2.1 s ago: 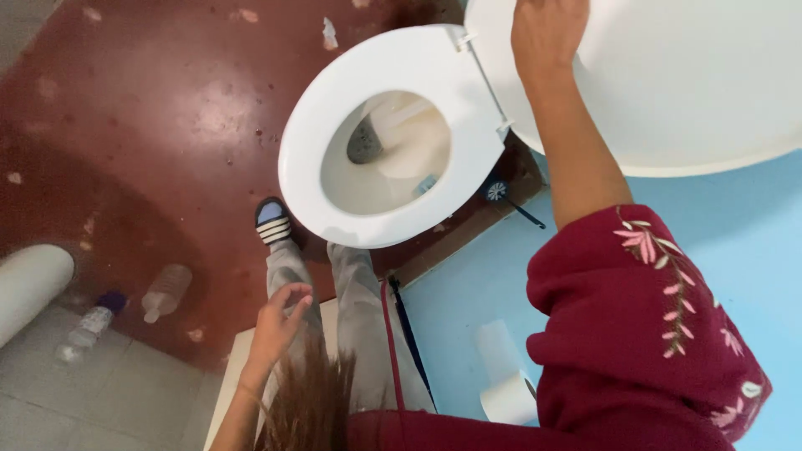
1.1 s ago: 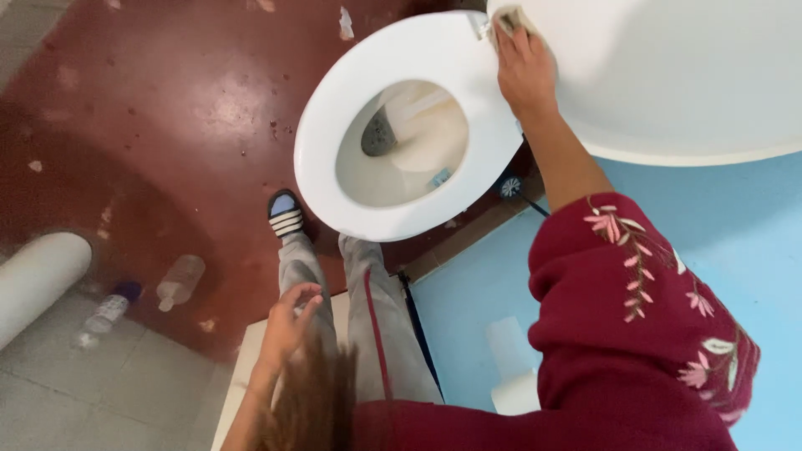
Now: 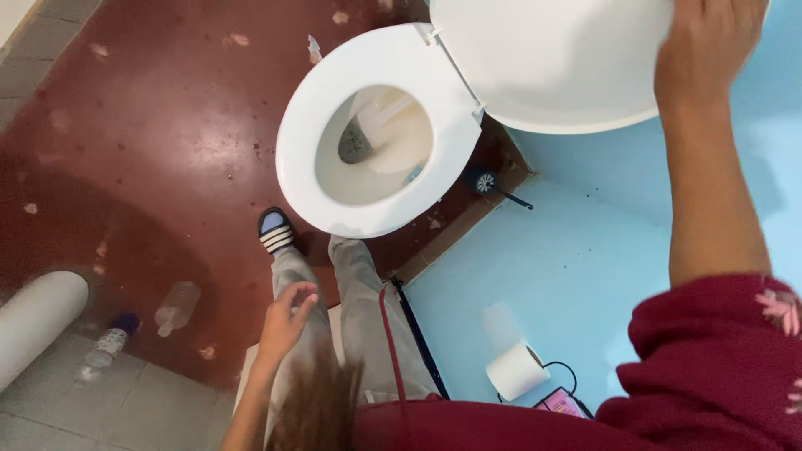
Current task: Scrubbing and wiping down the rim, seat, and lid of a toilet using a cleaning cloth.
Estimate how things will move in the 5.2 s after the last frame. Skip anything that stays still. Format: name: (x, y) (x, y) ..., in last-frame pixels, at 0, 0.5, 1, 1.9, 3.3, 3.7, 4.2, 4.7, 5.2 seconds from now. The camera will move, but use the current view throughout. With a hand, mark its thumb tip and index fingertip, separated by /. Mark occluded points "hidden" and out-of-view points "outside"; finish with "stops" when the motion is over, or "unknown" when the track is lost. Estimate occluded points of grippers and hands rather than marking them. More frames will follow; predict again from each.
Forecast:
beige cleaning cloth: (495, 58) (510, 79) (549, 66) (675, 24) hidden (481, 90) (431, 87) (299, 207) (477, 129)
left hand: (313, 296)/(314, 290) (305, 297)/(305, 292) (317, 294)/(317, 286) (321, 296)/(321, 290) (321, 298)/(317, 292) (319, 302)/(315, 295) (306, 310)/(305, 303) (296, 319)/(295, 311) (296, 314)/(293, 307)
right hand: outside (491, 115)/(497, 85) (553, 19)/(541, 1) (623, 46)/outside (461, 55)/(446, 42) (480, 108)/(476, 106) (411, 108)/(423, 84) (322, 216)/(293, 205) (464, 149)/(466, 126)

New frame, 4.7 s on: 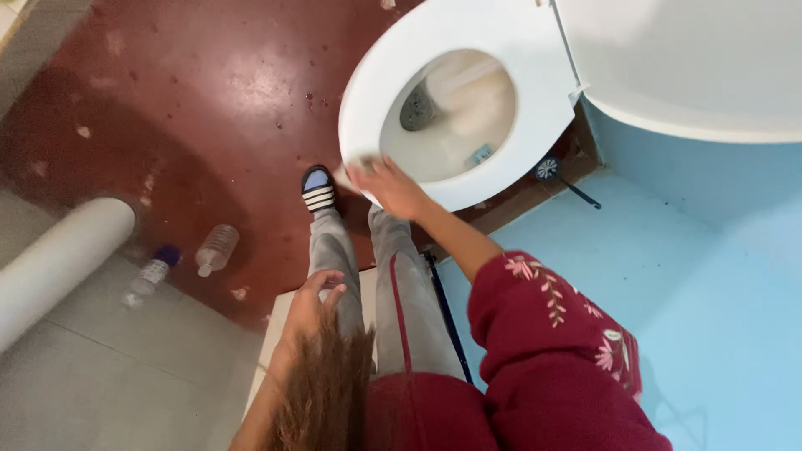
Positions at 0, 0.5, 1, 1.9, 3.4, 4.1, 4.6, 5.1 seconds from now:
beige cleaning cloth: (357, 172) (568, 110) (473, 205) (590, 191) (418, 187) (352, 85) (519, 130) (394, 190)
white toilet lid: (689, 60) (689, 60) (689, 60) (537, 122) (461, 97) stops
left hand: (343, 288)/(342, 279) (342, 282)/(339, 275) (438, 187)/(439, 171) (538, 225)/(508, 186) (340, 207)/(346, 204) (365, 220)/(359, 210) (359, 226)/(355, 216) (349, 233)/(350, 223)
right hand: (379, 185)/(351, 168) (547, 132)/(555, 105) (469, 225)/(470, 204) (595, 210)/(605, 188) (428, 199)/(412, 189) (381, 105)/(365, 85) (527, 146)/(510, 139) (397, 207)/(381, 200)

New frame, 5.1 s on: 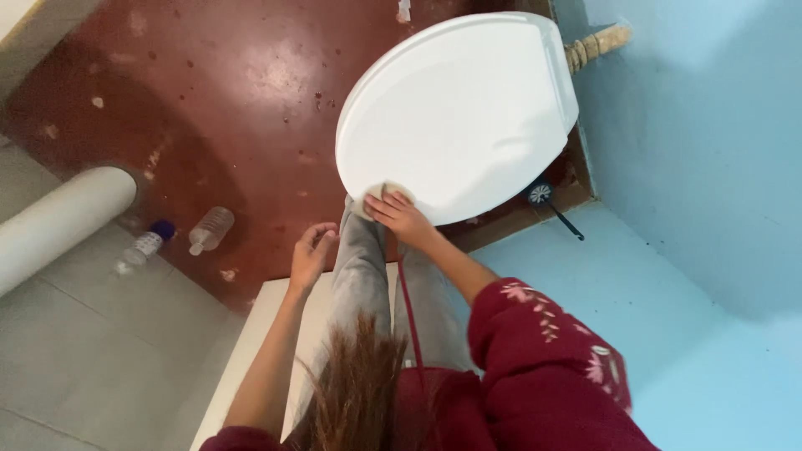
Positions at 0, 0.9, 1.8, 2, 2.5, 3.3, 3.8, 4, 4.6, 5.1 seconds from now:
beige cleaning cloth: (380, 198) (362, 194) (490, 63) (535, 129) (525, 80) (554, 120) (556, 167) (561, 109) (444, 188) (373, 175)
left hand: (330, 234)/(333, 225) (321, 242)/(324, 235) (364, 229)/(367, 230) (372, 228)/(375, 227) (367, 230)/(370, 225) (372, 233)/(383, 228) (349, 244)/(361, 234) (343, 247)/(353, 237) (315, 255)/(322, 245) (305, 258)/(311, 250)
right hand: (381, 215)/(366, 206) (358, 214)/(353, 211) (525, 84)/(508, 65) (527, 152)/(521, 135) (553, 91)/(538, 90) (571, 131)/(560, 119) (566, 175)/(566, 164) (568, 127)/(580, 107) (439, 198)/(430, 193) (370, 193)/(352, 180)

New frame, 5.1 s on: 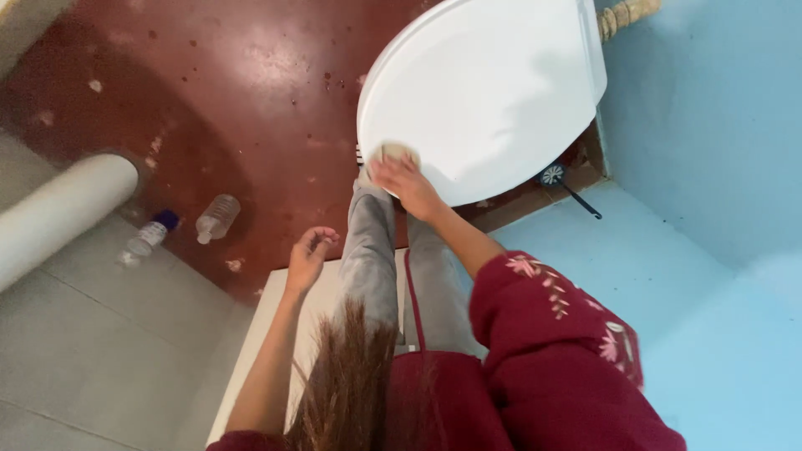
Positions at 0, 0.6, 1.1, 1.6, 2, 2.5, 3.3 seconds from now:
beige cleaning cloth: (393, 157) (416, 192) (570, 120) (328, 184) (585, 115) (612, 20) (592, 18)
left hand: (328, 242)/(334, 234) (329, 242)/(335, 233) (328, 241)/(334, 233) (315, 234)/(321, 226) (342, 238)/(346, 229) (365, 235)/(370, 233) (367, 240)/(367, 233)
right hand: (394, 173)/(376, 160) (422, 206)/(416, 190) (552, 141)/(560, 117) (350, 190)/(344, 175) (606, 113)/(600, 110) outside (591, 154)/(593, 150)

